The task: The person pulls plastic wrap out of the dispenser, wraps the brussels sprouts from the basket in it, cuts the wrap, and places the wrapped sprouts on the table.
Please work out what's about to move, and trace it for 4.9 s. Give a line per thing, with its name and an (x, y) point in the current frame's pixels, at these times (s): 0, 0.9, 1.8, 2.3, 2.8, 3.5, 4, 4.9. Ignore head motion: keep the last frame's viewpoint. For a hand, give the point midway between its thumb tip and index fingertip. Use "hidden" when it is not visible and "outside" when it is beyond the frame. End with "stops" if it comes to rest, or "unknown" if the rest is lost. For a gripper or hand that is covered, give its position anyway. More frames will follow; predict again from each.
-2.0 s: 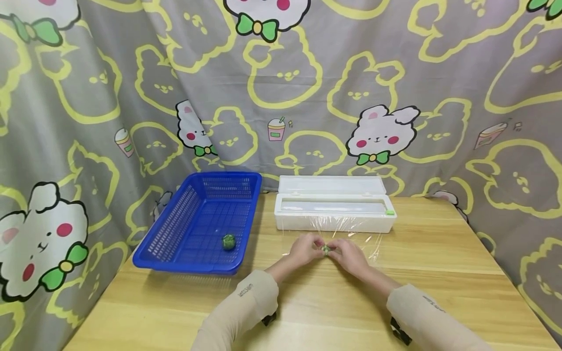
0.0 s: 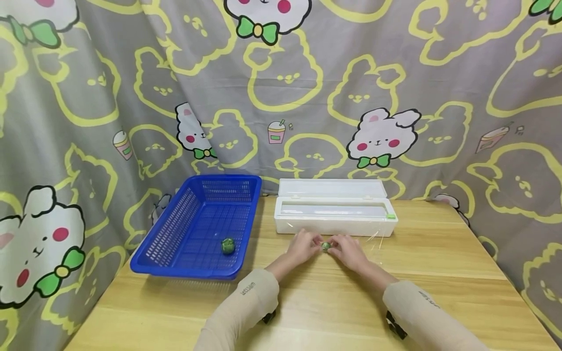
left hand: (324, 248) (325, 247) (326, 250) (325, 251) (326, 251) (341, 242) (372, 231) (405, 230)
right hand: (329, 250) (329, 243) (355, 220) (391, 209) (390, 216) stops

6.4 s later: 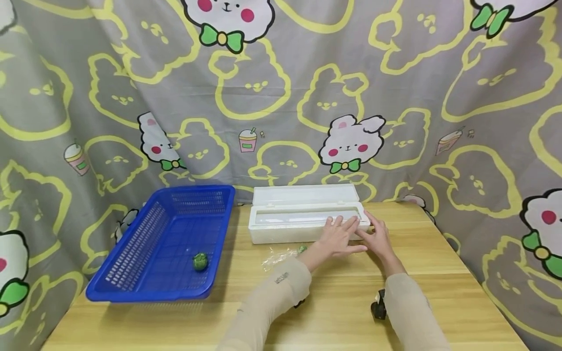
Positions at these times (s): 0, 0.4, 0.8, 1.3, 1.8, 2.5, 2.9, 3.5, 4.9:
left hand: (366, 235) (334, 236) (318, 235) (293, 234) (274, 234) (268, 232) (268, 230) (270, 226) (272, 238)
right hand: (363, 222) (362, 221) (363, 220) (363, 220) (362, 221) (362, 220) (364, 220) (364, 219) (354, 233)

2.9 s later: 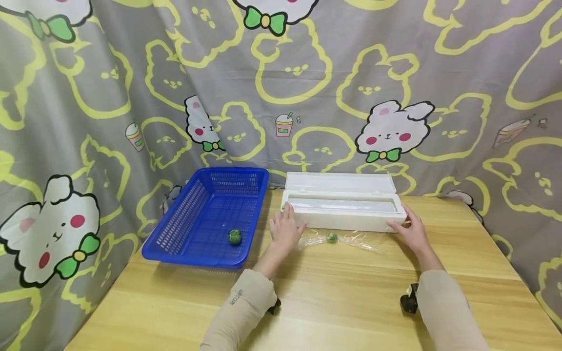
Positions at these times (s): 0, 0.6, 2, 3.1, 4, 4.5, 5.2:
sheet of clear plastic wrap: (340, 239) (340, 239) (328, 236) (328, 241) (330, 242) stops
left hand: (300, 214) (302, 210) (303, 222) (299, 239) (296, 241) (299, 241) (306, 238)
right hand: (400, 212) (400, 211) (388, 225) (384, 244) stops

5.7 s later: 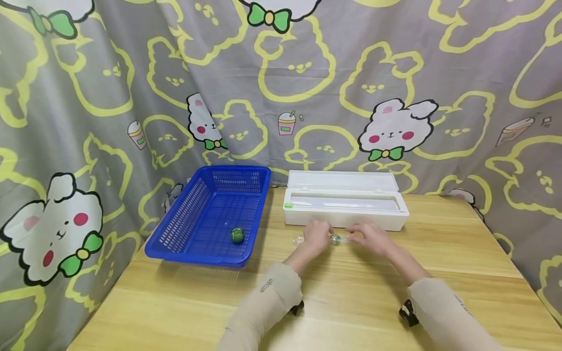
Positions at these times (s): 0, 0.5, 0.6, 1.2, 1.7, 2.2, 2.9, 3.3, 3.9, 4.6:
small green brussels sprout: (335, 238) (336, 238) (336, 238) (337, 244) (341, 251) (338, 253) (340, 258) (340, 267) (339, 275) (339, 277)
sheet of clear plastic wrap: (337, 238) (336, 238) (336, 237) (337, 244) (348, 267) (342, 271) (340, 273) (336, 280) (337, 288) (338, 294)
left hand: (335, 241) (337, 240) (337, 241) (338, 246) (341, 251) (338, 253) (340, 262) (339, 272) (338, 281) (340, 283)
right hand: (350, 236) (336, 239) (336, 240) (342, 251) (347, 256) (342, 260) (343, 264) (344, 276) (343, 281) (343, 301)

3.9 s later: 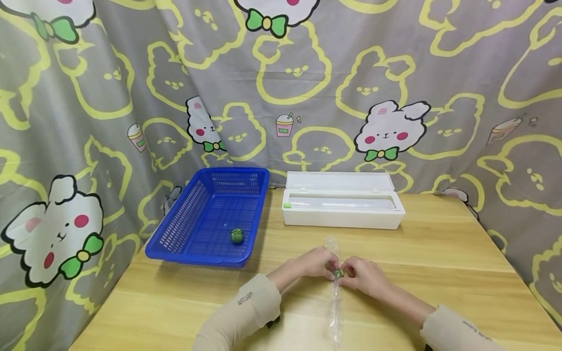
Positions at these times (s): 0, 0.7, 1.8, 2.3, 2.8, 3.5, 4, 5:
sheet of clear plastic wrap: (336, 286) (338, 291) (337, 265) (335, 264) (335, 264) (332, 265) (334, 262) (338, 263)
right hand: (342, 279) (342, 298) (343, 270) (344, 276) (341, 272) (337, 275) (335, 274) (346, 264)

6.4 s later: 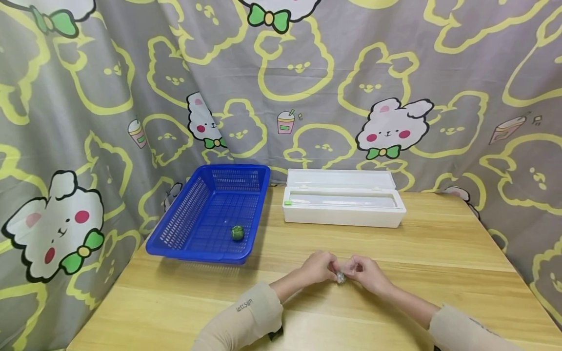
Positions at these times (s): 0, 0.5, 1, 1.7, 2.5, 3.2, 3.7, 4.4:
small green brussels sprout: (340, 277) (339, 277) (340, 277) (341, 278) (342, 278) (341, 277) (345, 266) (340, 258)
sheet of clear plastic wrap: (343, 272) (343, 278) (343, 281) (343, 285) (342, 286) (342, 281) (345, 266) (340, 257)
left hand: (339, 279) (340, 275) (337, 278) (342, 279) (341, 281) (340, 285) (343, 262) (342, 254)
right hand: (346, 275) (348, 276) (344, 279) (343, 280) (342, 282) (341, 280) (345, 268) (344, 262)

